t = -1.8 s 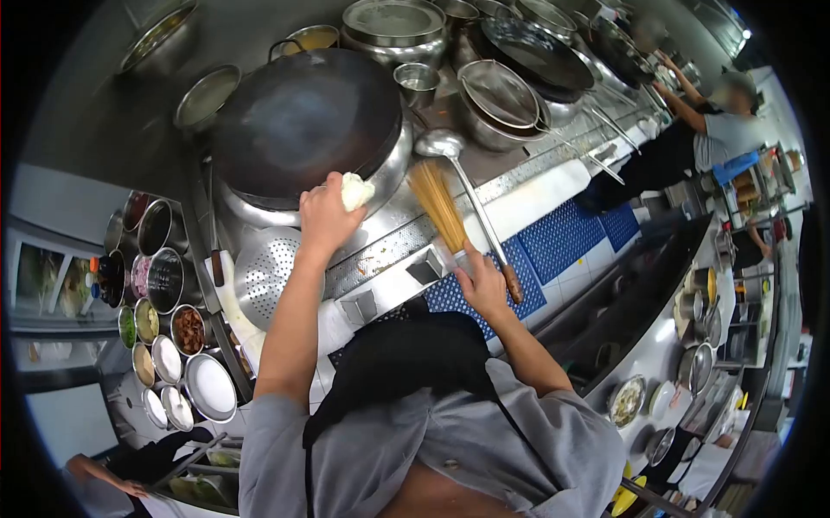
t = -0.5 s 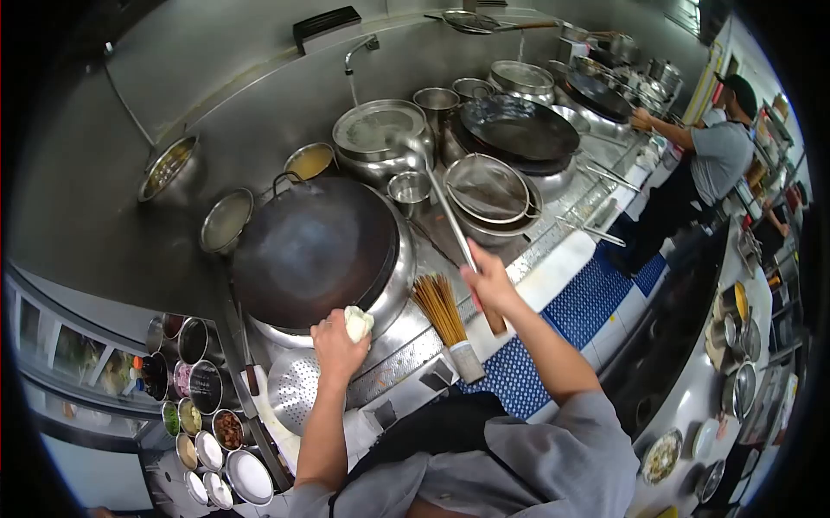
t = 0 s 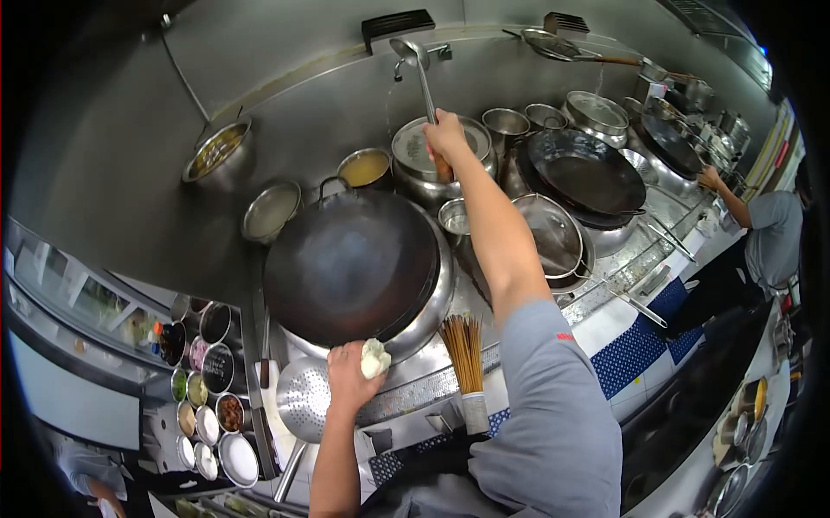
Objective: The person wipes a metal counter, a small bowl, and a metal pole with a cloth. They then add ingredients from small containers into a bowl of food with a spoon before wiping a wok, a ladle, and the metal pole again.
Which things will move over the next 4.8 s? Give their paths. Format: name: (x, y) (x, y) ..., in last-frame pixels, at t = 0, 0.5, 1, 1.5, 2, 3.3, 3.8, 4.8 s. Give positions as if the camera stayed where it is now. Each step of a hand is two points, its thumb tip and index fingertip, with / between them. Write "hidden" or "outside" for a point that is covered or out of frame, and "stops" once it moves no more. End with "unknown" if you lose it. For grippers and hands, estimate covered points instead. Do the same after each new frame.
long steel ladle with wooden grip: (427, 93) (426, 313) (450, 511) (513, 510) outside (702, 421) (724, 336) (545, 350)
folded white cloth: (373, 359) (397, 390) (458, 485) (504, 462) (509, 493) (559, 479) (525, 429) (347, 346)
left hand: (382, 369)/(367, 347) (408, 393)/(400, 375) (451, 491)/(483, 462) (504, 462)/(525, 436) (500, 501)/(533, 467) (554, 501)/(570, 469) (539, 439)/(531, 422) (342, 333)/(347, 333)
right hand: (427, 131)/(431, 126) (461, 412)/(472, 387) outside outside outside (627, 452)/(625, 455) (640, 397)/(645, 393) (517, 439)/(525, 450)

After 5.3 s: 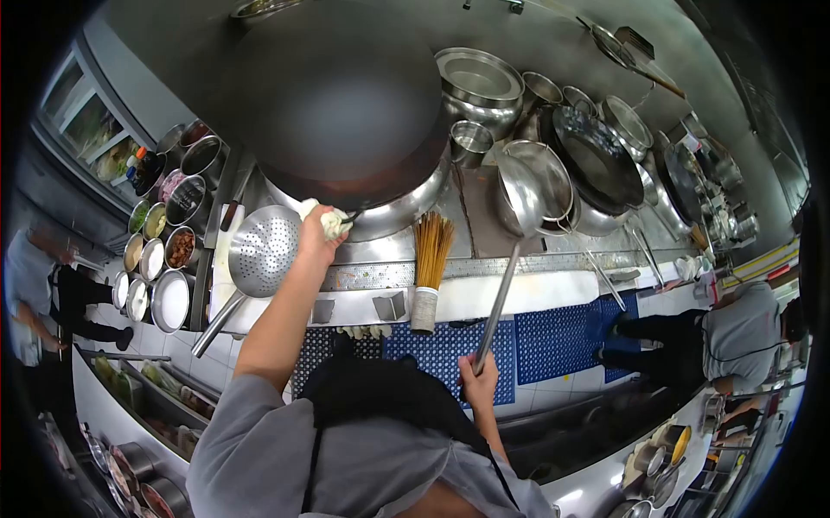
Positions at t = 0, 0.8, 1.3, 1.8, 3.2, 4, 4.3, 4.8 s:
long steel ladle with wooden grip: (512, 265) (474, 269) (468, 360) (475, 426) (459, 428) (462, 412) (472, 413) (496, 427)
folded white cloth: (328, 221) (368, 259) (444, 393) (491, 415) (470, 431) (470, 416) (474, 435) (473, 459)
large black wok: (344, 114) (356, 141) stops
left hand: (329, 204)/(331, 205) (372, 243)/(378, 244) (448, 373)/(472, 377) (500, 419)/(512, 409) (479, 441)/(490, 429) (479, 426)/(492, 415) (479, 448)/(491, 433) (480, 470)/(490, 458)
right hand: (462, 356)/(469, 360) (444, 360)/(448, 365) (378, 438)/(383, 445) (393, 509)/(387, 496) (390, 490)/(395, 497) (384, 485)/(383, 490) (395, 457)/(394, 468) (407, 486)/(410, 497)

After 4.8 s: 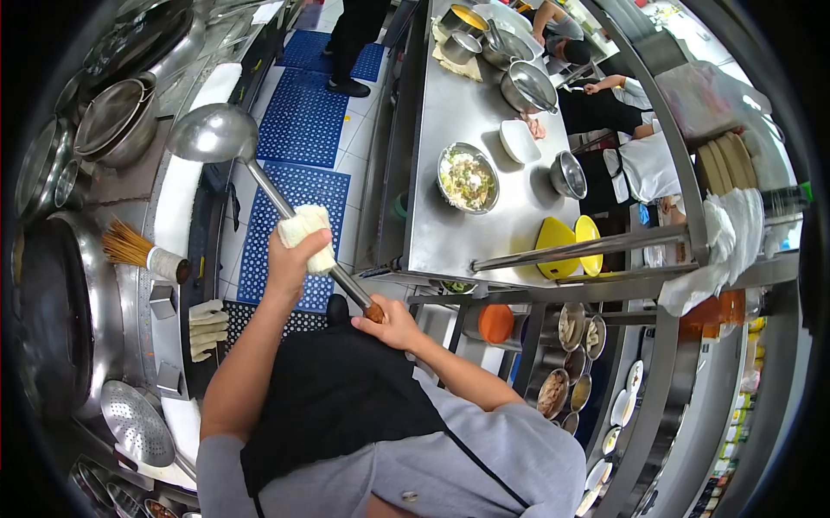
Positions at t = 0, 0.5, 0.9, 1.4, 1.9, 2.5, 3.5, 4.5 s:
long steel ladle with wooden grip: (279, 203) (298, 222) (314, 278) (276, 248) (297, 292) (307, 299) (285, 278) (289, 277)
folded white cloth: (309, 237) (304, 223) (315, 294) (309, 311) (295, 268) (293, 260) (276, 261) (293, 295)
left hand: (325, 230)/(317, 215) (317, 219)/(317, 207) (330, 299)/(327, 279) (322, 322)/(325, 294) (296, 253)/(309, 249) (297, 253)/(305, 240) (286, 257)/(290, 238) (310, 292)/(312, 283)
right hand: (354, 320)/(374, 317) (374, 350)/(380, 348) (359, 391)/(379, 396) (351, 385)/(367, 372) (380, 407)/(380, 396) (387, 411)/(406, 399) (376, 387)/(393, 384) (334, 384)/(353, 387)

